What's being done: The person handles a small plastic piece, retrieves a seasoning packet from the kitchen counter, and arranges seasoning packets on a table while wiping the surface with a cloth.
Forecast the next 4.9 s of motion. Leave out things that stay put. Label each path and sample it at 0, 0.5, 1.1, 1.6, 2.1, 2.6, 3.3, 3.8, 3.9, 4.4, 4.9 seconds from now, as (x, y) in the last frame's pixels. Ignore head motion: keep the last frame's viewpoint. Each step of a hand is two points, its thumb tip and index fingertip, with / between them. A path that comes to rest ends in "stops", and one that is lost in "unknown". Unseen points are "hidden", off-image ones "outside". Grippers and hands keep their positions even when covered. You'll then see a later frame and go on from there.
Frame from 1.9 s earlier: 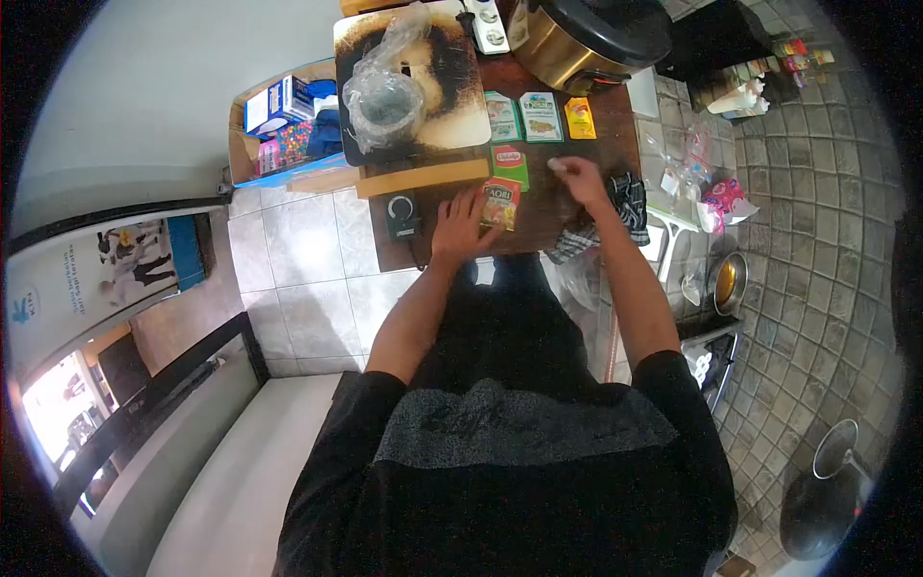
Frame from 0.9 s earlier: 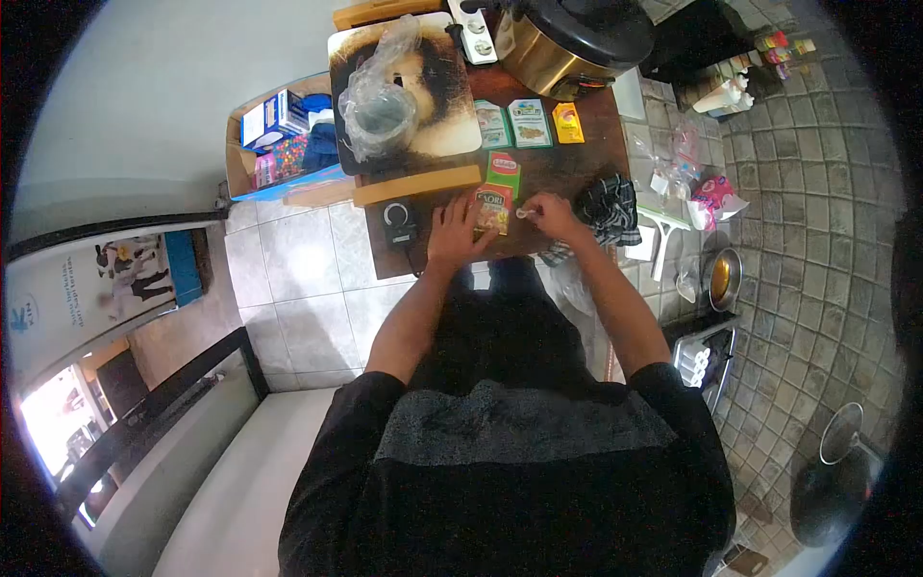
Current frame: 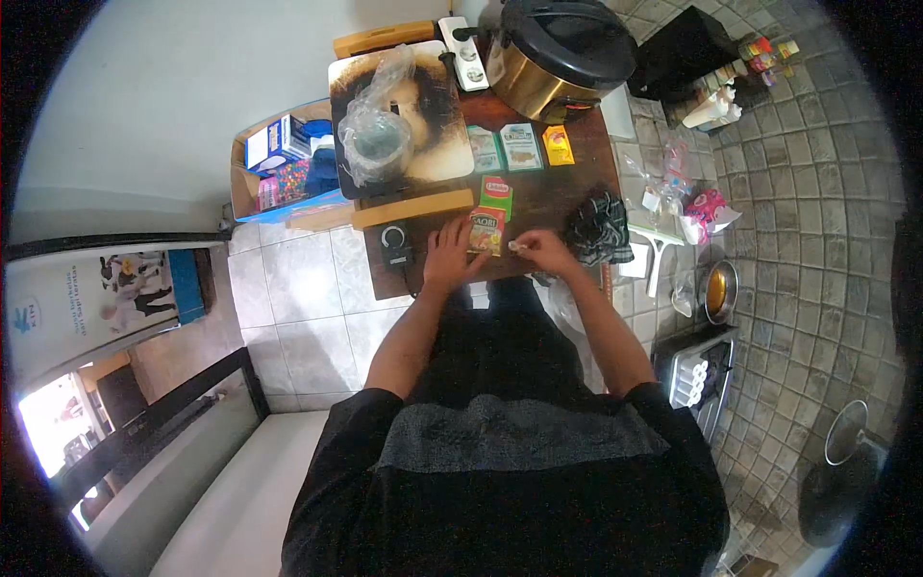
small white plastic scrap: (515, 245) (548, 231) (547, 255) (551, 299) (493, 388) (440, 493) (446, 546) (416, 571) (416, 571) outside outside
left hand: (486, 253)/(468, 218) (487, 251)/(475, 228) (530, 286)/(518, 272) (559, 310)/(551, 299) (503, 400)/(497, 389) (446, 496)/(437, 492) (452, 547)/(446, 543) (422, 572)/(419, 569) (421, 572)/(420, 568) outside/(440, 576) outside
right hand: (517, 256)/(517, 248) (555, 232)/(551, 218) (558, 253)/(545, 235) (556, 289)/(538, 276) (500, 375)/(483, 366) (450, 492)/(431, 488) (447, 546)/(435, 549) (414, 570)/(405, 571) (413, 571)/(407, 572) outside outside

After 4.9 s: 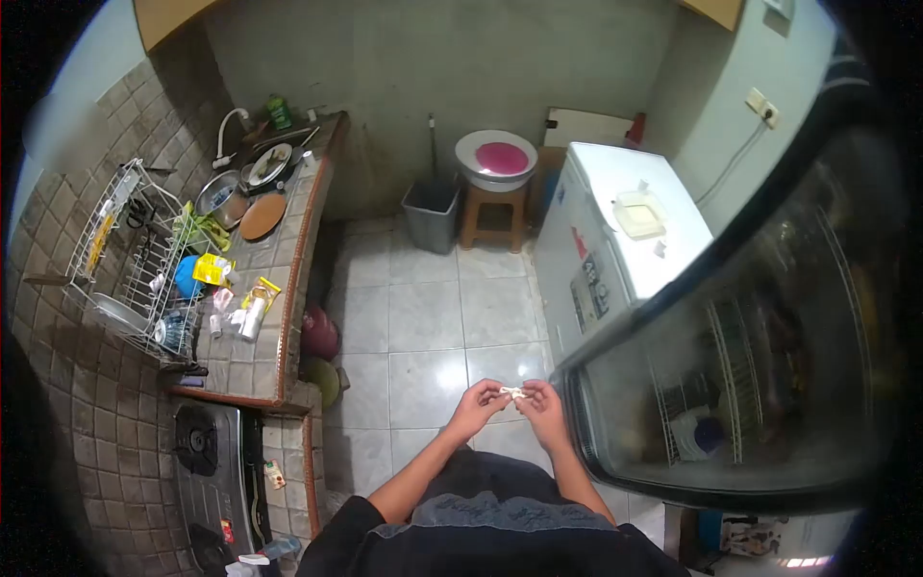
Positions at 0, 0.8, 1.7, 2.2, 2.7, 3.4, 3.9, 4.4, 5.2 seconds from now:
small white plastic scrap: (512, 391) (439, 289) (451, 203) (431, 122) hidden hidden hidden hidden hidden
left hand: (507, 399)/(505, 390) (438, 295)/(436, 290) (449, 206)/(449, 205) (425, 129)/(417, 125) (408, 132)/(411, 136) unknown
right hand: (517, 402)/(524, 385) (444, 292)/(445, 281) (455, 204)/(454, 197) (441, 120)/(449, 116) (451, 131)/(457, 131) (481, 164)/(479, 170) (525, 185)/(524, 185) (542, 210)/(540, 210) (608, 192)/(603, 191)

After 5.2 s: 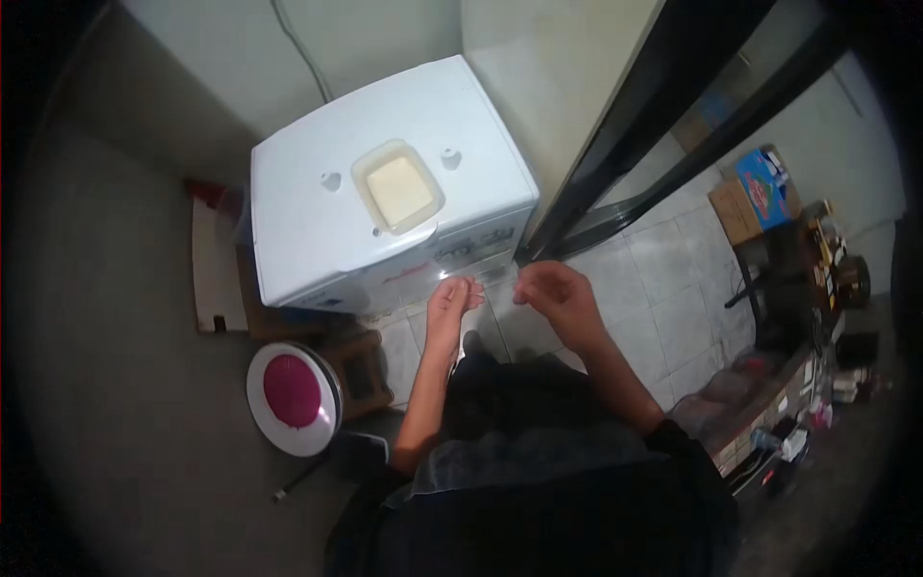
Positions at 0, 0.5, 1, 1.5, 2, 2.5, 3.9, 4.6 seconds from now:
left hand: (462, 282)/(471, 282) (501, 259)/(511, 263) (567, 257)/(574, 265) (667, 260)/(667, 267) (732, 280)/(727, 287) (773, 274)/(769, 283) (805, 229)/(801, 236) (825, 264)/(821, 270)
right hand: (533, 280)/(527, 290) (681, 546)/(608, 499) (660, 268)/(638, 254) (770, 306)/(752, 298) (873, 408)/(878, 376) (888, 336)/(890, 307) (808, 279)/(802, 272) (823, 305)/(818, 296)

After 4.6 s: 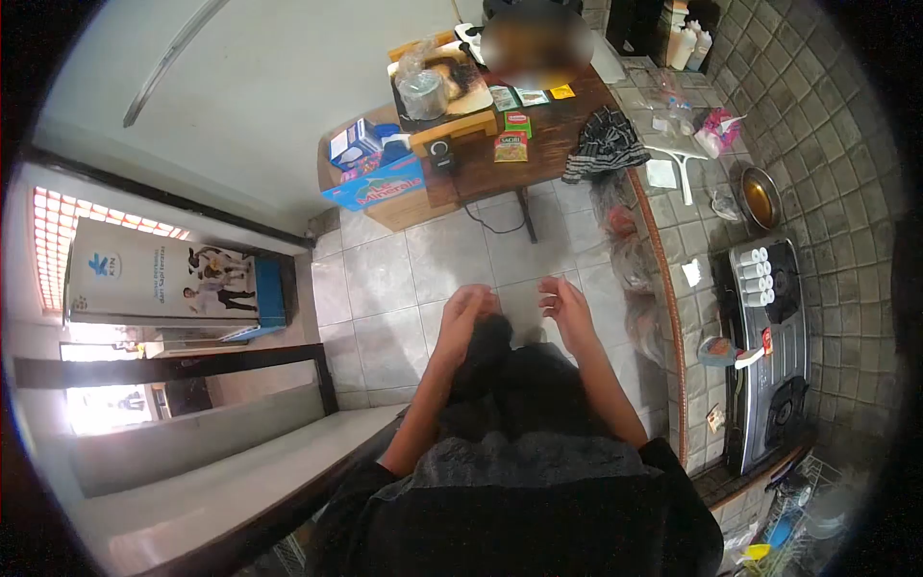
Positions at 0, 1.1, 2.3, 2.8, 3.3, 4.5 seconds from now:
red Saori seasoning packet: (511, 147) (511, 147) (506, 146) (504, 144) (500, 148) (489, 150)
black striped cloth: (606, 146) (606, 146) (603, 131) (595, 131) (595, 133) (606, 124)
left hand: (477, 290)/(489, 290) (518, 143)/(518, 145) (521, 170)/(510, 149) (522, 165)/(511, 148) (518, 168)/(506, 150) (534, 151)/(518, 135)
right hand: (563, 278)/(543, 280) (588, 130)/(587, 134) (572, 124)/(563, 110) (567, 129)/(555, 116) (564, 125)/(551, 113) (596, 117)/(601, 116)

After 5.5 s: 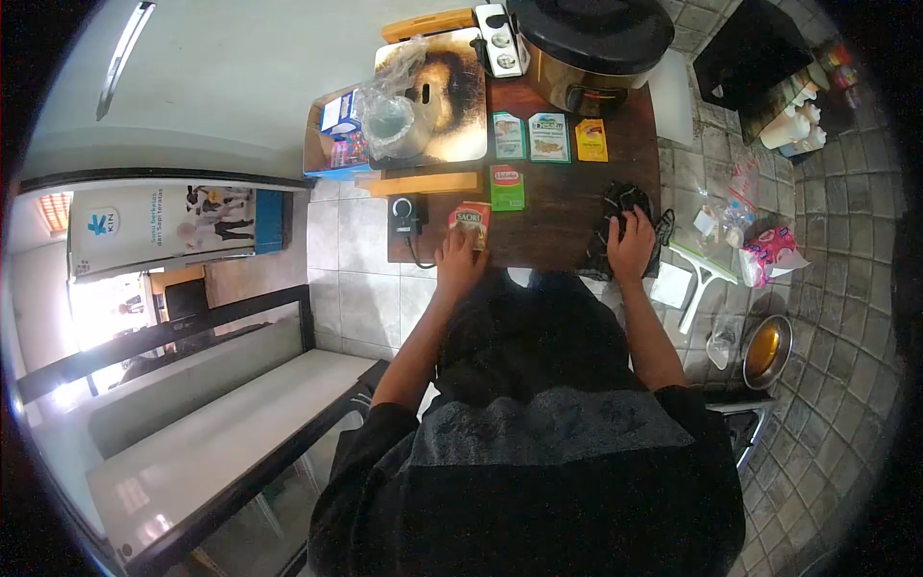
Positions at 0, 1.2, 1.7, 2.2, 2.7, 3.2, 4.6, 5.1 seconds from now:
red Saori seasoning packet: (470, 224) (563, 215) (557, 195) (551, 189) stops
left hand: (486, 254)/(474, 229) (539, 235)/(529, 204) (518, 237)/(509, 204) (526, 240)/(517, 202) (526, 242)/(519, 204) (524, 243)/(517, 205) (525, 243)/(507, 209) (528, 269)/(519, 255)
right hand: (617, 220)/(629, 212) (615, 220)/(628, 209) (560, 223)/(554, 204) (553, 217)/(548, 197) (550, 217)/(546, 195) (546, 218)/(546, 195) (556, 223)/(559, 201) (574, 251)/(577, 255)

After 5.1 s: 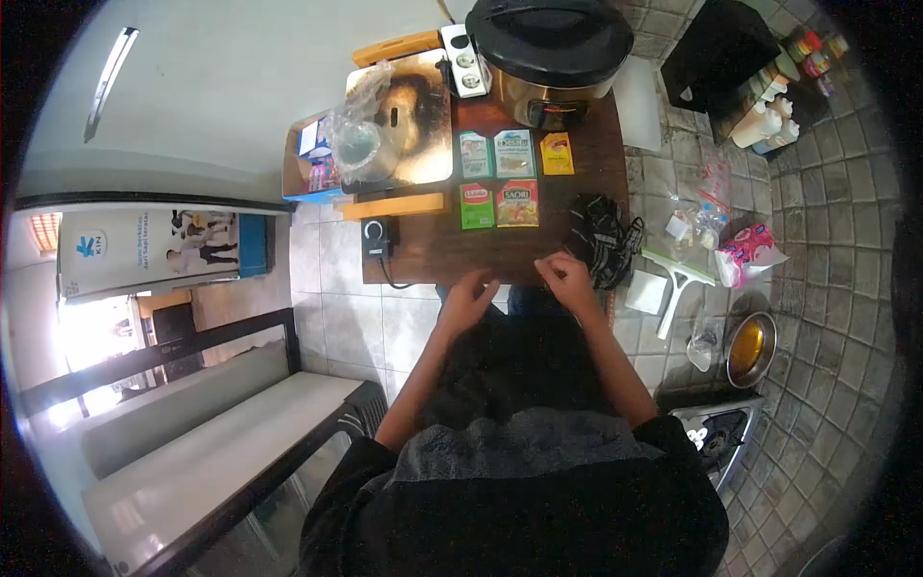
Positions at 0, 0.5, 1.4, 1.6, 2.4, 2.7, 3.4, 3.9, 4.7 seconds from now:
left hand: (496, 285)/(487, 271) (471, 298)/(464, 283) (370, 446)/(367, 433) (366, 467)/(364, 457) (373, 522)/(376, 518) (377, 536)/(381, 535) (419, 569)/(425, 565) outside outside
right hand: (540, 265)/(544, 268) (519, 273)/(521, 270) (378, 432)/(385, 426) (373, 445)/(379, 437) (355, 504)/(359, 500) (365, 512)/(369, 508) (400, 555)/(403, 550) (424, 574)/(425, 569) outside

